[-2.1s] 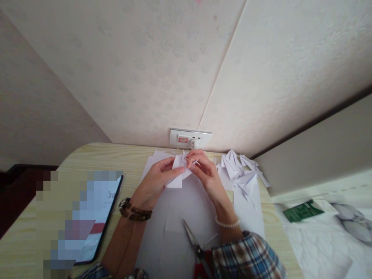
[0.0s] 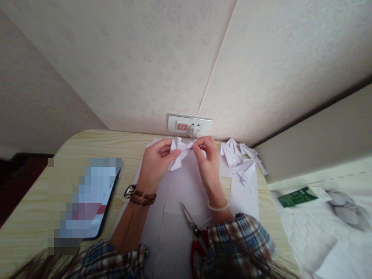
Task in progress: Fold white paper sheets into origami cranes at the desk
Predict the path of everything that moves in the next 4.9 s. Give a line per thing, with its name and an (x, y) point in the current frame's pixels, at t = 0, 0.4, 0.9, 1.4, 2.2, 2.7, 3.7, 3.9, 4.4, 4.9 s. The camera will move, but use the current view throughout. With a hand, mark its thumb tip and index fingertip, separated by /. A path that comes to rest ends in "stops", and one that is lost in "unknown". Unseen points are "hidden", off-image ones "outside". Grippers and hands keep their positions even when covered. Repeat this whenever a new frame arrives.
white folded origami paper: (180, 150) (180, 151) (179, 151) (179, 152) (179, 154) (182, 157) (185, 158) (180, 151) (182, 156) (172, 146)
left hand: (187, 149)/(181, 144) (187, 148)/(181, 144) (186, 149)/(181, 143) (187, 150)/(181, 144) (184, 151)/(179, 146) (188, 158)/(185, 157) (190, 157)/(187, 159) (185, 149)/(181, 148) (187, 153)/(183, 149) (173, 142)/(165, 141)
right hand: (195, 145)/(193, 149) (196, 145)/(195, 152) (191, 145)/(192, 150) (192, 144)/(193, 150) (187, 148)/(187, 154) (184, 148)/(187, 153) (193, 144)/(191, 156) (183, 148)/(185, 153) (189, 145)/(190, 142) (181, 153)/(180, 146)

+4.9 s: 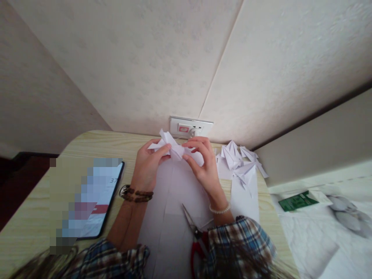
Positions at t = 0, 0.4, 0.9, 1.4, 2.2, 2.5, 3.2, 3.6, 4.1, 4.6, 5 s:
white folded origami paper: (174, 148) (178, 149) (178, 149) (180, 148) (181, 150) (181, 148) (180, 151) (181, 150) (182, 150) stops
left hand: (175, 144)/(167, 142) (182, 145)/(172, 144) (183, 146)/(173, 147) (186, 148)/(176, 149) (184, 148)/(180, 146) (187, 150)/(182, 146) (186, 148)/(181, 146) (185, 148)/(181, 146) (187, 148)/(183, 146) (186, 148)/(182, 146) (190, 153)/(187, 146)
right hand: (183, 154)/(182, 148) (188, 152)/(184, 151) (189, 150)/(189, 153) (192, 148)/(195, 151) (190, 148)/(191, 152) (191, 148)/(193, 151) (193, 147)/(194, 151) (194, 145)/(195, 149) (195, 145)/(197, 149) (187, 148)/(189, 152) (191, 149)/(194, 154)

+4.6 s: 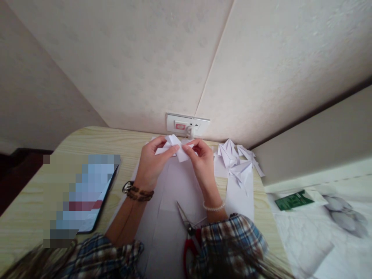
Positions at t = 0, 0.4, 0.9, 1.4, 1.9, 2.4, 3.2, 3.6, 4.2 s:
left hand: (182, 144)/(178, 143) (186, 150)/(183, 143) (186, 149)/(179, 147) (179, 143)/(171, 143) (183, 147)/(178, 140) (178, 151)/(177, 141) (180, 146)/(173, 135) stops
right hand: (183, 146)/(185, 149) (187, 146)/(189, 151) (186, 146)/(187, 147) (180, 149)/(184, 144) (185, 146)/(183, 146) (183, 148)/(177, 148) (188, 147)/(182, 147) (188, 148)/(180, 149) (182, 149)/(179, 149)

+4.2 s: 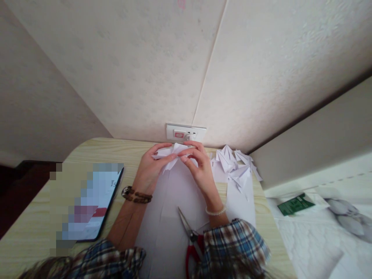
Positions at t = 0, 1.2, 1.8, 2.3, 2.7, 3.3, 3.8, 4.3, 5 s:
white folded origami paper: (174, 153) (175, 153) (178, 156) (180, 157) (182, 155) (178, 153) (176, 152) (176, 152) (179, 153)
left hand: (180, 153)/(172, 146) (180, 152)/(174, 147) (182, 153)/(177, 150) (184, 156)/(181, 155) (185, 157)/(181, 152) (180, 152)/(172, 147) (179, 152)/(170, 147) (178, 152)/(171, 147) (181, 153)/(174, 147)
right hand: (181, 156)/(178, 157) (182, 153)/(185, 157) (181, 154)/(185, 159) (184, 152)/(186, 156) (187, 150)/(190, 156) (182, 152)/(184, 159) (179, 155)/(180, 155) (178, 156)/(182, 158) (185, 153)/(184, 163)

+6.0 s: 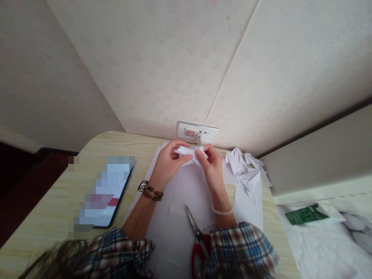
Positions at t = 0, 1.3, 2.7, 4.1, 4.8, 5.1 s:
left hand: (195, 155)/(189, 146) (192, 150)/(181, 141) (197, 158)/(193, 148) (189, 149)/(182, 140) (194, 156)/(189, 143) (192, 152)/(186, 142)
right hand: (196, 151)/(199, 157) (195, 150)/(197, 156) (199, 149)/(199, 150) (198, 150)/(198, 142) (194, 152)/(197, 156) (193, 152)/(195, 154)

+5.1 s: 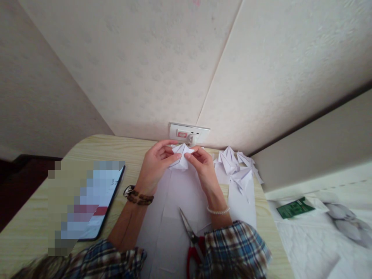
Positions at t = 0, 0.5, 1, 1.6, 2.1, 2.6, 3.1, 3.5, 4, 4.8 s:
white folded origami paper: (181, 155) (181, 157) (180, 161) (186, 157) (177, 146) (178, 148) (176, 147) (169, 145) (175, 143) (183, 145)
left hand: (184, 154)/(178, 143) (186, 154)/(177, 151) (185, 155)/(177, 155) (191, 160)/(188, 155) (181, 149)/(176, 148) (185, 154)/(179, 148) (183, 152)/(177, 150) (175, 146)/(171, 143) (181, 151)/(175, 147) (183, 155)/(179, 159)
right hand: (185, 154)/(188, 155) (183, 154)/(187, 153) (183, 154)/(187, 157) (190, 151)/(191, 155) (180, 156)/(181, 157) (181, 156)/(185, 162) (179, 155)/(184, 164) (184, 152)/(181, 155) (183, 153)/(184, 161) (186, 152)/(187, 160)

